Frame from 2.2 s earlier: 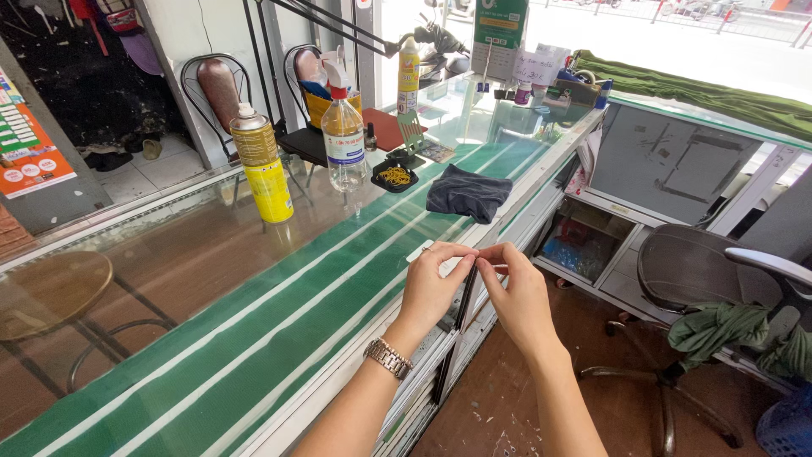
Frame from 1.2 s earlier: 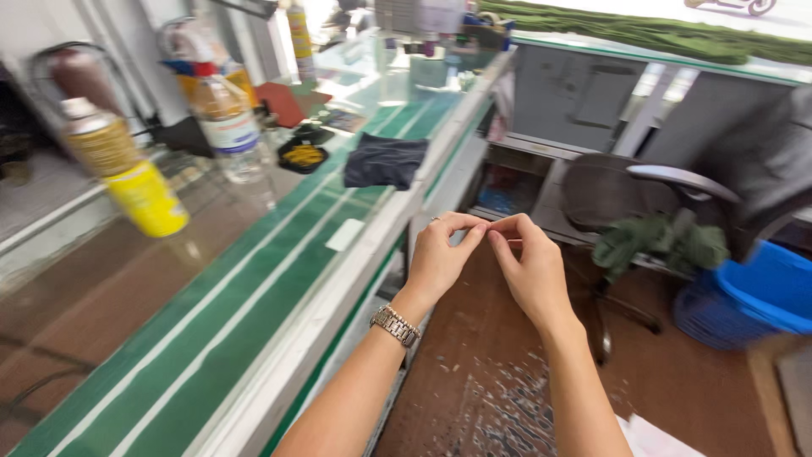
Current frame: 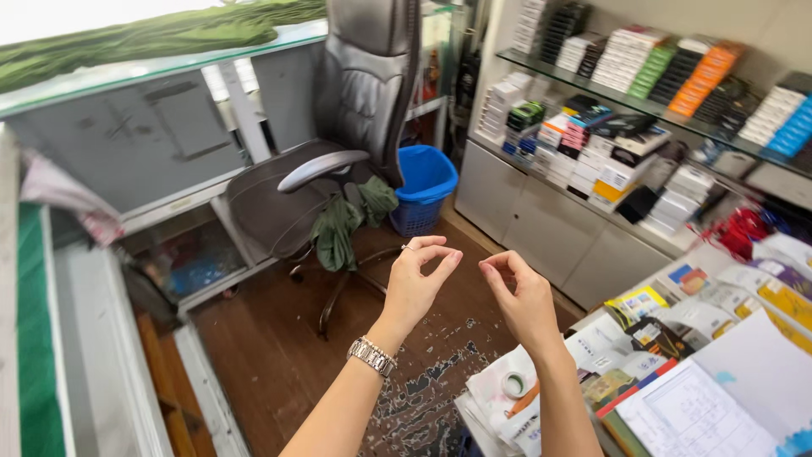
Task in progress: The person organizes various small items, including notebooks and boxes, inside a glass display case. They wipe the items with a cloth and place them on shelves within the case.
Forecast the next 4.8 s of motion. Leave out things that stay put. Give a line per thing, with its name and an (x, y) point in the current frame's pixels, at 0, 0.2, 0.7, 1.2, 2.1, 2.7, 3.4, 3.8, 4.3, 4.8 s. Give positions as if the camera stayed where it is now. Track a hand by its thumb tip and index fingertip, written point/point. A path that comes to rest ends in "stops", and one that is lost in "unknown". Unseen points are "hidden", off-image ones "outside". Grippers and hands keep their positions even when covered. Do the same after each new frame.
stack of notebooks with blue cover: (691, 419) (691, 419) (691, 419) (691, 419) (691, 419) (702, 398) outside (678, 408) (734, 297) (650, 346)
left hand: (457, 256)/(456, 253) (460, 247)/(462, 245) (544, 243)/(547, 228) (575, 204)/(582, 195) (667, 293)/(672, 303) (638, 377)/(650, 400) (697, 430)/(690, 442) (710, 389)/(704, 421) (730, 276)/(744, 305) (700, 350)/(709, 393)
right hand: (486, 266)/(487, 266) (492, 257)/(495, 256) (568, 245)/(579, 239) (595, 211)/(608, 208) (684, 287)/(704, 296) (702, 382)/(746, 411) outside (658, 419)/outside (702, 332)/(720, 375) (643, 364)/(667, 428)

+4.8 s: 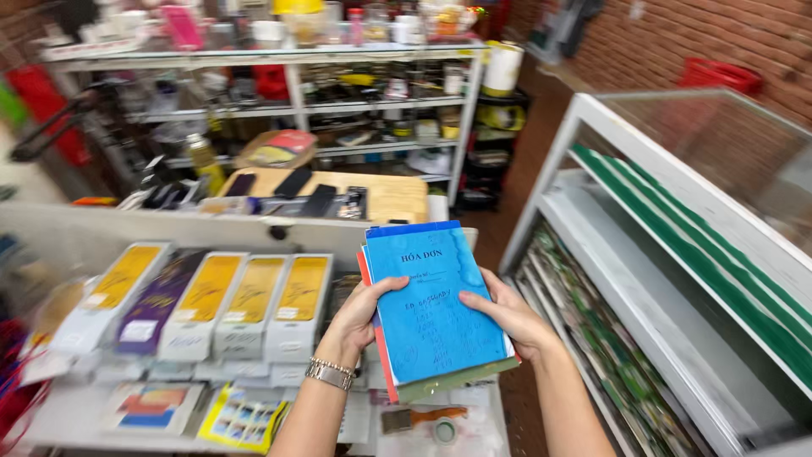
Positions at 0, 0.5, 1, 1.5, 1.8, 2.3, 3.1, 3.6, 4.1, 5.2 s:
stack of notebooks with blue cover: (431, 305) (676, 286) outside outside stops
dark tempered glass box with teal stripe: (446, 324) (446, 324) (446, 324) (446, 324) (446, 324) (446, 324) (437, 289) (438, 295) (435, 298) (398, 285)
left hand: (403, 280)/(411, 269) (650, 275)/(638, 261) outside outside (689, 249)/(685, 240) (459, 289)/(462, 281) (410, 318)/(422, 337) (413, 314)/(426, 332) (418, 315)/(412, 342) (388, 288)/(389, 289)
right hand: (461, 295)/(462, 273) (718, 299)/(726, 284) outside outside (693, 252)/(697, 237) (508, 297)/(509, 279) (460, 313)/(446, 317) (456, 315)/(445, 327) (459, 317)/(450, 328) (452, 328)/(453, 338)

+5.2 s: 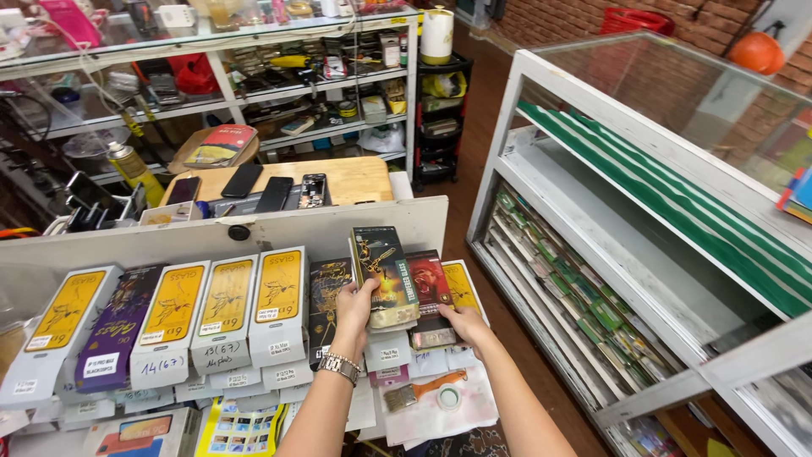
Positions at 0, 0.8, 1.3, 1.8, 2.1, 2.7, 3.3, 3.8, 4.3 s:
dark tempered glass box with teal stripe: (384, 275) (366, 277) stops
stack of boxes with red gorilla cover: (429, 294) (423, 291) (447, 277) (431, 297) (426, 300) (466, 312) (636, 392) (627, 380) (541, 337)
left hand: (375, 280)/(374, 282) (408, 285)/(415, 288) (420, 276)/(413, 261) (424, 336)/(418, 328) (408, 323)/(421, 327) (433, 322)/(437, 320) (606, 361)/(629, 382) (597, 353)/(618, 367) (523, 316)/(519, 319)
right hand: (443, 308)/(445, 317) (431, 297)/(429, 307) (470, 283)/(458, 288) (443, 305)/(436, 315) (436, 305)/(430, 312) (483, 319)/(473, 319) (661, 414)/(644, 388) (658, 402)/(636, 377) (567, 346)/(541, 341)

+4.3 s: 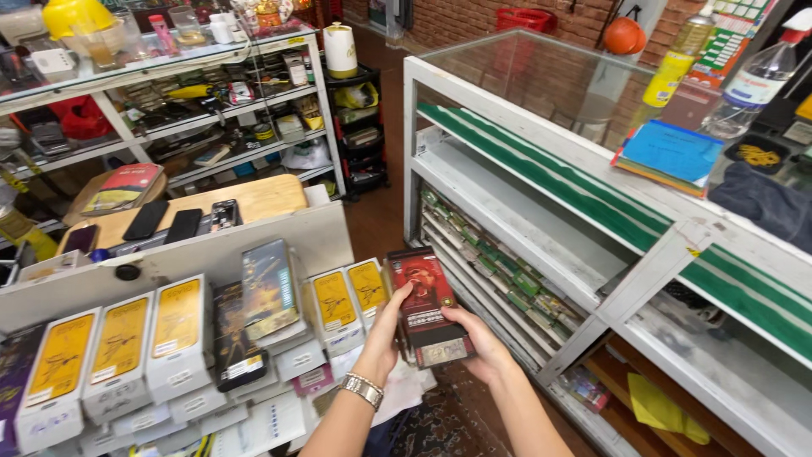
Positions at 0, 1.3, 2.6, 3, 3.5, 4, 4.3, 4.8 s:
dark gray cloth: (765, 203) (726, 187) (501, 288) (452, 312) (391, 307) (348, 291) stops
stack of boxes with red gorilla cover: (428, 305) (603, 245) (462, 313) (403, 307) (330, 307) (379, 314) (474, 321) (675, 400)
left hand: (406, 288)/(412, 293) (601, 228)/(572, 232) (442, 298)/(452, 301) (383, 292)/(402, 294) (308, 292)/(327, 297) (367, 290)/(379, 293) (466, 294)/(479, 304) (671, 365)/(680, 385)
right hand: (446, 308)/(430, 308) (709, 217)/(714, 228) (510, 292)/(502, 276) (460, 312)/(459, 296) (385, 305)/(385, 299) (392, 287)/(389, 284) (501, 303)/(493, 292) (718, 416)/(710, 393)

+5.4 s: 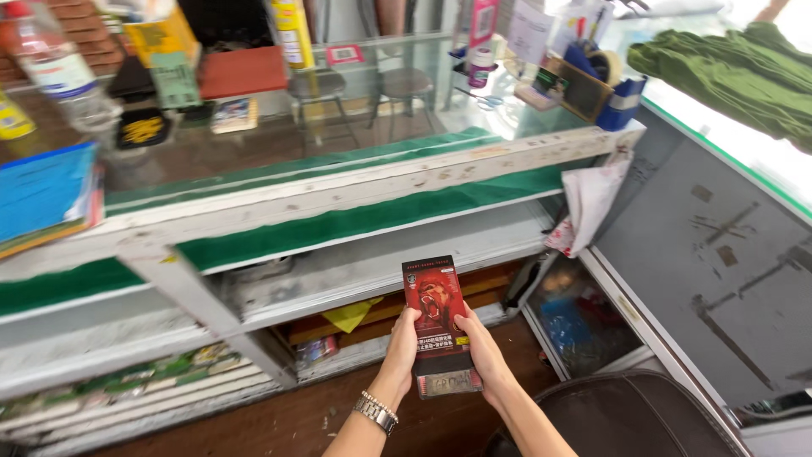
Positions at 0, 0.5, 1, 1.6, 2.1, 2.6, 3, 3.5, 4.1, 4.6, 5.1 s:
stack of boxes with red gorilla cover: (439, 324) (511, 294) (517, 244) (518, 230) (541, 219) (547, 216) (549, 217) (550, 217) (555, 210) (560, 217) (560, 217)
left hand: (415, 310)/(431, 312) (496, 283)/(504, 271) (504, 234)/(497, 227) (509, 233)/(498, 230) (530, 215)/(518, 212) (540, 218)/(530, 214) (511, 213)/(512, 216) (520, 206)/(522, 207) (541, 219)/(544, 211) (546, 215)/(551, 213) (537, 199)/(543, 197)
right hand: (460, 317)/(453, 297) (533, 288)/(523, 279) (531, 231)/(528, 230) (532, 239)/(531, 240) (545, 224)/(550, 231) (549, 221)/(543, 222) (543, 220)/(561, 220) (549, 229)/(560, 209) (548, 216)/(560, 205) (551, 215)/(553, 216) (544, 201)/(546, 202)

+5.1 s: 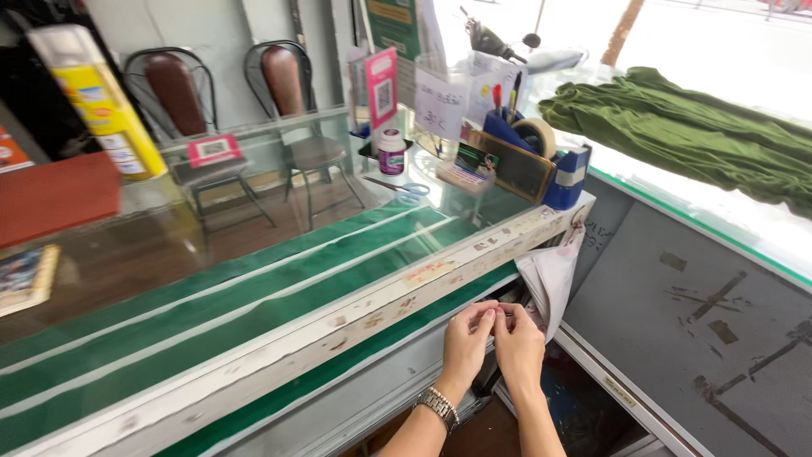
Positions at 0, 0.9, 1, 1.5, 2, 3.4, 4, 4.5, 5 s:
left hand: (492, 311)/(497, 305) outside/(321, 435) outside unknown
right hand: (499, 310)/(502, 308) (356, 454)/(357, 442) outside unknown

